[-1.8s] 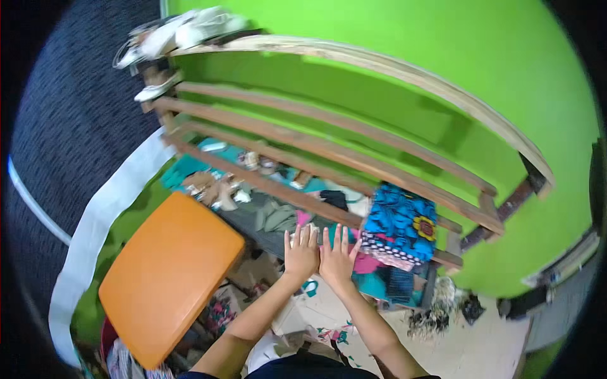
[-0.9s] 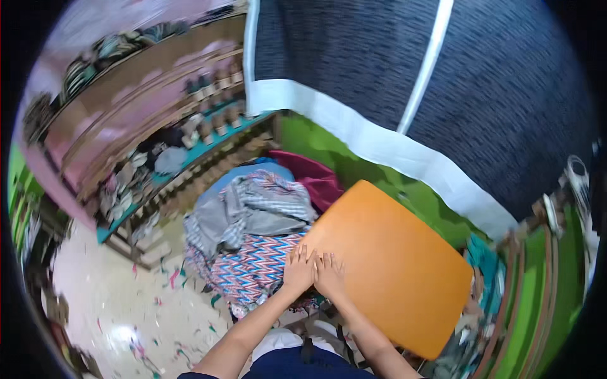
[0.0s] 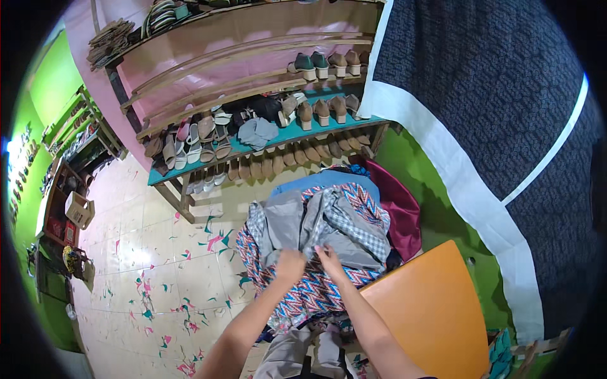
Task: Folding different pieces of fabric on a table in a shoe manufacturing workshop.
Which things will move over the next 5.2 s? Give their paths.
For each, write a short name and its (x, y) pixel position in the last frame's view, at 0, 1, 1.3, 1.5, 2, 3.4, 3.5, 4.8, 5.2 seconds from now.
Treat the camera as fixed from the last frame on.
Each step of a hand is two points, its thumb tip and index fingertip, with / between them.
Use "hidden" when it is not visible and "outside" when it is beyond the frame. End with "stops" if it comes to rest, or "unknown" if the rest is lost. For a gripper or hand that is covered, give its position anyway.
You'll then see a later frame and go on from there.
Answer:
gray and white checkered fabric: (318, 227) (332, 252) (351, 266) (430, 261) (479, 369) (443, 363) (445, 365) outside hidden
left hand: (299, 264)/(299, 259) (325, 253)/(348, 228) (324, 308)/(342, 298) (374, 321)/(372, 309) outside (420, 358)/(414, 358) (424, 356)/(420, 356) outside outside
right hand: (316, 248)/(320, 246) (369, 260)/(359, 249) (427, 246)/(416, 228) (512, 238)/(505, 213) (537, 354)/(542, 337) outside/(422, 375) outside/(423, 375) unknown

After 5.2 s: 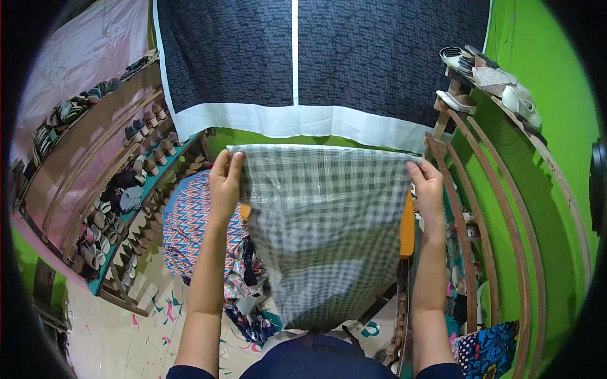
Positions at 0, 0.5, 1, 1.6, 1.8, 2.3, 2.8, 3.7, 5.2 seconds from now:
gray and white checkered fabric: (324, 227) (354, 207) (339, 165) (331, 179) (333, 186) (332, 198) (331, 198) (326, 206) (324, 206)
left hand: (237, 153)/(239, 163) (276, 138)/(280, 148) (290, 109)/(286, 117) (305, 129)/(303, 133) (309, 135)/(306, 139) (323, 181)/(319, 172) (299, 228)/(292, 224) (312, 236)/(305, 238) (346, 231)/(344, 219)
right hand: (400, 168)/(399, 174) (413, 148)/(409, 151) (379, 117)/(377, 120) (364, 141)/(365, 147) (362, 148)/(364, 151) (339, 188)/(342, 179) (312, 199)/(306, 197) (319, 186)/(316, 188) (378, 201)/(382, 198)

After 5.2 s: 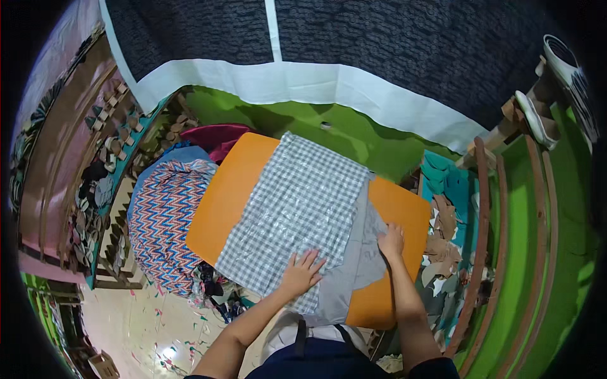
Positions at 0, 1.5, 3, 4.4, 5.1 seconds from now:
gray and white checkered fabric: (303, 227) (342, 236) (300, 239) (311, 229) (314, 231)
left hand: (321, 277)/(324, 260) (345, 328)/(342, 321) (284, 307)/(274, 296) (265, 297)/(273, 283) (252, 272)/(236, 266)
right hand: (382, 231)/(389, 224) (468, 205)/(467, 203) (335, 158)/(331, 140) (308, 278)/(305, 262) (325, 308)/(336, 308)

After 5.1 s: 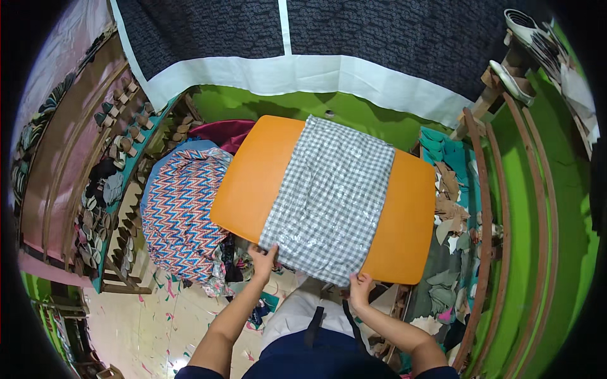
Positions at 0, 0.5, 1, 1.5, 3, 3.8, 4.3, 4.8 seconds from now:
gray and white checkered fabric: (330, 199) (326, 203) (320, 228) (325, 210) (330, 200) (328, 202) (329, 182) (329, 175)
left hand: (275, 245)/(256, 243) (270, 268)/(267, 263) (256, 294)/(256, 292) (257, 243)/(264, 243) (296, 276)/(304, 250) (267, 262)/(278, 253) (266, 207)/(274, 200) (298, 150)/(299, 147)
right hand: (350, 273)/(360, 273) (331, 287)/(335, 281) (317, 313)/(318, 306) (366, 265)/(361, 258) (342, 253)/(346, 234) (355, 284)/(336, 271) (362, 231)/(364, 229) (375, 170)/(375, 168)

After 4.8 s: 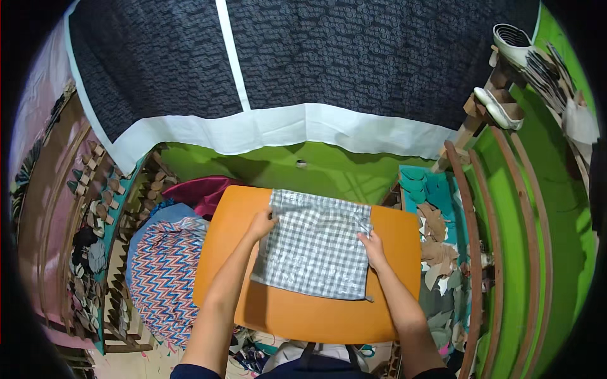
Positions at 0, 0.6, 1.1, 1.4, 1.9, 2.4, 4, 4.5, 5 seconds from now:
gray and white checkered fabric: (315, 244) (324, 237) (324, 237) (317, 239) (325, 240) (299, 256) (311, 284) (312, 273) (307, 275)
left hand: (281, 220)/(281, 215) (314, 222)/(308, 208) (286, 241)/(281, 226) (332, 283)/(332, 267) (308, 283)/(309, 269) (257, 265)/(261, 254) (265, 305)/(268, 299) (265, 269)/(259, 269) (295, 282)/(290, 267)
right hand: (362, 235)/(363, 231) (354, 219)/(363, 208) (361, 225)/(365, 210) (357, 218)/(354, 206) (372, 226)/(376, 211) (364, 270)/(364, 263) (356, 282)/(350, 281) (349, 241)/(347, 241) (299, 280)/(295, 264)

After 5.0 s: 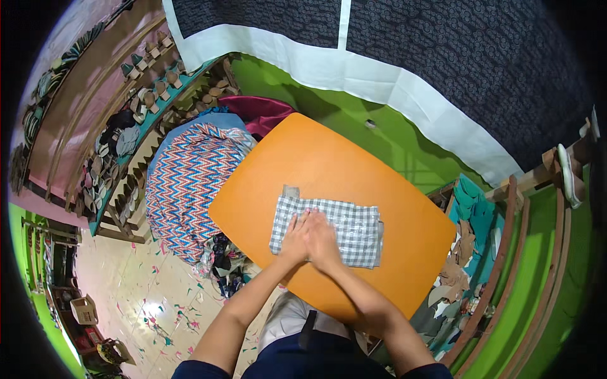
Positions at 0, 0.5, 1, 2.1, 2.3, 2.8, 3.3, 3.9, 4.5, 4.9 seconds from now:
gray and white checkered fabric: (328, 231) (328, 231) (326, 229) (323, 223) (324, 225) (323, 222) (320, 223) (328, 244) (333, 235) (335, 236)
left hand: (312, 233)/(314, 216) (312, 245)/(314, 226) (288, 253)/(287, 232) (302, 239)/(296, 222) (306, 254)/(305, 236) (277, 226)/(272, 216) (277, 245)/(272, 231) (285, 278)/(291, 269) (317, 207)/(310, 193) (324, 210)/(320, 195)
right hand: (318, 233)/(321, 215) (353, 235)/(360, 221) (371, 240)/(389, 234) (312, 224)/(312, 210) (321, 223)/(319, 207) (309, 266)/(317, 238) (312, 275)/(310, 259) (333, 291)/(331, 280) (374, 217)/(378, 213) (333, 234)/(341, 218)

